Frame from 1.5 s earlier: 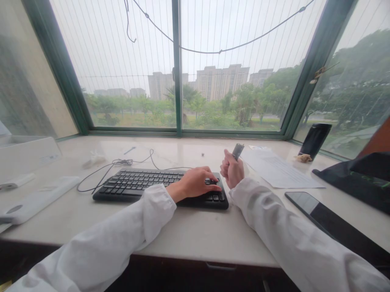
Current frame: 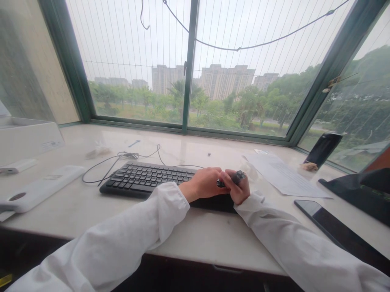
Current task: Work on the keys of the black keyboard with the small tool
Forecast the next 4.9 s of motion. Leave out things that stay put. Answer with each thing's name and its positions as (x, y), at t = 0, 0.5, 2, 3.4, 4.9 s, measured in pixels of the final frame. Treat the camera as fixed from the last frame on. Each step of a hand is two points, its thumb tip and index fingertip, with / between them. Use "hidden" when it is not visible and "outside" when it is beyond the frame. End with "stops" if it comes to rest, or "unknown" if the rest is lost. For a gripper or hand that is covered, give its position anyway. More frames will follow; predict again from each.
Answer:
small grey multi-tool: (236, 178) (233, 181) (236, 158) (229, 166) (229, 167)
black keycap: hidden hidden (223, 172) (206, 162) (209, 158)
left hand: (230, 191)/(227, 181) (230, 192)/(224, 182) (224, 169)/(223, 167) (208, 164)/(206, 160) (212, 160)/(210, 156)
right hand: (222, 173)/(230, 186) (220, 176)/(229, 188) (227, 159)/(229, 169) (230, 169)/(230, 171) (233, 172)/(233, 172)

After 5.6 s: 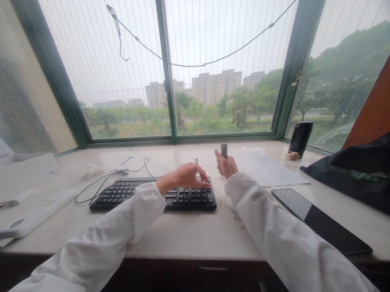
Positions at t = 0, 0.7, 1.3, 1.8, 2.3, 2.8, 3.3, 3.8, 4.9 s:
small grey multi-tool: (224, 152) (227, 164) (218, 173) (212, 206) (225, 165) (216, 166) (212, 166) (211, 166) (213, 171)
black keycap: hidden hidden hidden hidden (205, 196) (204, 196) (199, 176) (198, 174) (194, 167)
left hand: (210, 188)/(208, 183) (212, 204)/(210, 195) (211, 202)/(211, 197) (208, 203)/(205, 199) (212, 206)/(210, 194) (211, 204)/(211, 193) (202, 181)/(201, 174) (199, 179)/(200, 171) (197, 169)/(196, 165)
right hand: (215, 151)/(221, 163) (213, 162)/(221, 175) (203, 171)/(211, 187) (193, 192)/(205, 205) (211, 163)/(219, 177) (209, 166)/(220, 176) (203, 168)/(208, 177) (201, 172)/(205, 179) (214, 174)/(215, 176)

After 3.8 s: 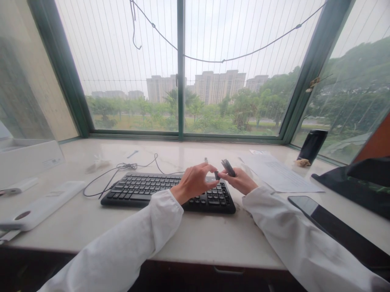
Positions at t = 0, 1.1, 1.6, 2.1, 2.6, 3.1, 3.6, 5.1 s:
small grey multi-tool: (229, 168) (226, 172) (225, 172) (224, 172) (226, 172) (229, 181) (227, 181) (225, 181)
black keycap: (217, 175) (206, 167) stops
left hand: (217, 180)/(217, 172) (210, 169)/(207, 165) (208, 170)/(206, 166) (208, 169)/(207, 166) (211, 166)/(210, 164) (228, 206)/(231, 210) (227, 206)/(226, 209) (226, 205)/(229, 207)
right hand: (219, 173)/(221, 180) (227, 175)/(228, 177) (227, 174)/(227, 177) (227, 175)/(227, 178) (227, 175)/(228, 177) (228, 195)/(234, 189) (228, 199)/(235, 189) (227, 199)/(230, 192)

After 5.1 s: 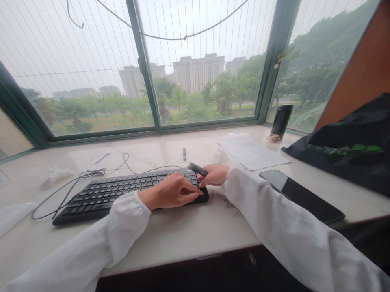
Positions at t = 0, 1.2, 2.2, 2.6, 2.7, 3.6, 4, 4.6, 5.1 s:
small grey multi-tool: (198, 170) (198, 171) (203, 157) (204, 162) (205, 162) (208, 164) (210, 163) (208, 166) hidden
left hand: (197, 195)/(202, 196) (195, 196)/(201, 198) (178, 171)/(180, 172) (179, 173)/(180, 174) (178, 173)/(179, 175) (182, 176)/(184, 176) (184, 177)/(184, 179) (186, 184)/(187, 186) (197, 202)/(193, 202)
right hand: (201, 188)/(204, 180) (203, 187)/(205, 180) (200, 165)/(204, 166) (198, 169)/(209, 172) (199, 168)/(209, 172) (208, 167)/(212, 167) (211, 168)/(215, 167) (211, 171)/(213, 166) (201, 186)/(204, 179)

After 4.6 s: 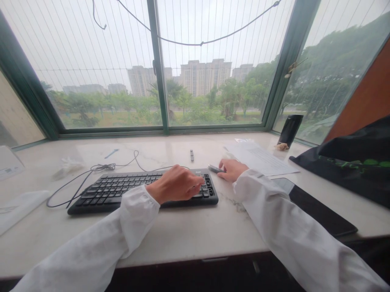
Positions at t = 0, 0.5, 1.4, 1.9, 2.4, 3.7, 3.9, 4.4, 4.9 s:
small grey multi-tool: (216, 170) hidden hidden hidden hidden hidden (214, 169) (214, 169) (223, 146)
left hand: (197, 185)/(197, 187) (208, 204)/(203, 204) (210, 206)/(211, 194) (210, 206)/(211, 191) (211, 207)/(212, 196) (213, 211)/(217, 205) (231, 226)/(216, 227) (193, 166)/(182, 175) (196, 172)/(190, 176)
right hand: (219, 174)/(220, 169) (211, 189)/(214, 182) (212, 189)/(215, 183) (213, 188)/(215, 183) (212, 189)/(215, 184) (213, 178)/(217, 175) (215, 168)/(218, 167) (217, 171)/(222, 172) (215, 149)/(223, 157)

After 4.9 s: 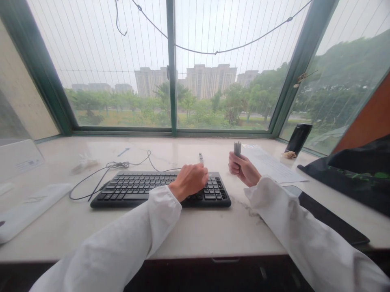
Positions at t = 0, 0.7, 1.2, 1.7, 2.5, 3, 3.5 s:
small grey multi-tool: (238, 151) (228, 152) hidden hidden (222, 155) (219, 160) hidden
left hand: (210, 174)/(203, 178) (213, 179)/(211, 179) (211, 178)/(213, 179) (210, 178)/(212, 179) (212, 178)/(212, 178) (213, 179)/(211, 180) (211, 175)/(211, 172)
right hand: (230, 154)/(236, 162) (218, 149)/(224, 162) unknown

